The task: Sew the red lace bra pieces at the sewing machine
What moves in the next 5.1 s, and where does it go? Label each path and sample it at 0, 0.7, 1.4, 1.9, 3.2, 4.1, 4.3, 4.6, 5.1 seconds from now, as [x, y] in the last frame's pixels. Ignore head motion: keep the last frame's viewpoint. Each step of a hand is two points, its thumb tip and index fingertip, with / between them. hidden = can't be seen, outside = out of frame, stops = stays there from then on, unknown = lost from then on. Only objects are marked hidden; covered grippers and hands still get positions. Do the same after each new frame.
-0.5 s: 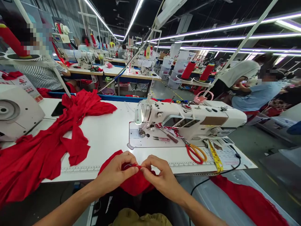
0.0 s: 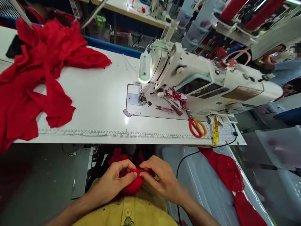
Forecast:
red lace bra: [133, 182] [135, 174] [135, 173] [138, 171] [134, 167] [141, 167] [141, 166] [142, 165] [142, 162]
left hand: [139, 173]/[135, 178] [145, 164]/[139, 170] [145, 165]/[139, 168] [148, 164]/[142, 166] [145, 159]/[133, 165] [145, 161]/[139, 163] [144, 159]/[138, 162] [147, 161]/[141, 164] [147, 156]/[143, 159]
right hand: [142, 173]/[140, 171] [145, 163]/[141, 165] [145, 162]/[141, 165] [147, 159]/[149, 163] [159, 155]/[157, 157] [148, 154]/[143, 157] [155, 153]/[150, 155] [152, 156]/[147, 150] [150, 155]/[146, 146]

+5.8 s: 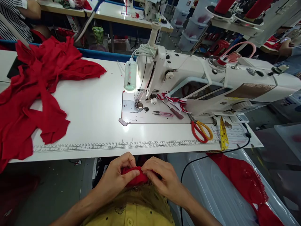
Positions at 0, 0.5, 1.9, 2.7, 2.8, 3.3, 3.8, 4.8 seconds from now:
red lace bra: [136, 177] [138, 176] [140, 175] [142, 177] [142, 177] [141, 175] [141, 174] [140, 171]
left hand: [139, 170]/[133, 171] [134, 169]/[138, 172] [133, 175]/[138, 178] [134, 168]/[139, 173] [134, 168]/[139, 173] [136, 168]/[140, 173] [136, 168]/[140, 174] [134, 165]/[138, 170]
right hand: [147, 169]/[142, 174] [146, 168]/[144, 171] [146, 172]/[143, 175] [144, 169]/[144, 173] [144, 169]/[144, 173] [146, 171]/[144, 175] [147, 173]/[145, 177] [144, 172]/[139, 162]

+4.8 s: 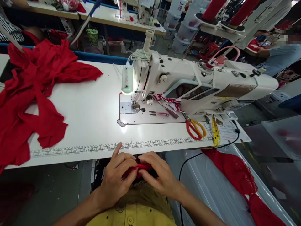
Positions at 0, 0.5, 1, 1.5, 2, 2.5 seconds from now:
red lace bra: [140, 169] [129, 188] [66, 106] [113, 119] [110, 115] [109, 113]
left hand: [133, 164]/[138, 168] [130, 174]/[127, 179] [73, 90]/[87, 94] [123, 112]/[127, 112] [129, 103]/[122, 102] [126, 104]/[126, 110]
right hand: [143, 170]/[138, 160] [136, 170]/[133, 177] [88, 97]/[89, 102] [132, 117]/[130, 119] [132, 115]/[129, 116] [133, 116]/[128, 117]

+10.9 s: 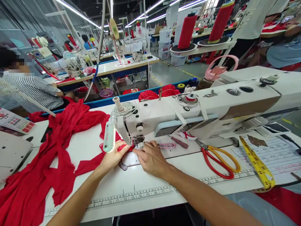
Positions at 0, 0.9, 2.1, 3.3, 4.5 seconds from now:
red lace bra: [104, 154] [108, 157] [109, 152] [105, 155] [87, 186]
left hand: [131, 144]/[125, 154] [139, 161]/[138, 163] [132, 165]/[133, 153] [112, 175]/[115, 166] [93, 215]/[94, 201]
right hand: [139, 153]/[134, 153] [144, 149]/[141, 153] [144, 155]/[136, 156] [143, 151]/[136, 152] [95, 187]/[86, 180]

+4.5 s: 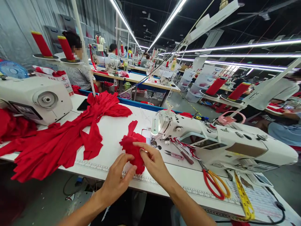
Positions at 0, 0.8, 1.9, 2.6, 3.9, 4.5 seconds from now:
red lace bra: [134, 148] [159, 155] [154, 162] stops
left hand: [135, 166]/[135, 159] [116, 141]/[119, 143] [144, 161]/[154, 159] [152, 157]/[156, 156] [149, 160]/[151, 151] [151, 159]/[153, 149]
right hand: [140, 150]/[132, 144] [214, 170]/[202, 164] [165, 165]/[157, 161] [161, 158]/[157, 154] [155, 163]/[153, 154] [154, 166]/[154, 152]

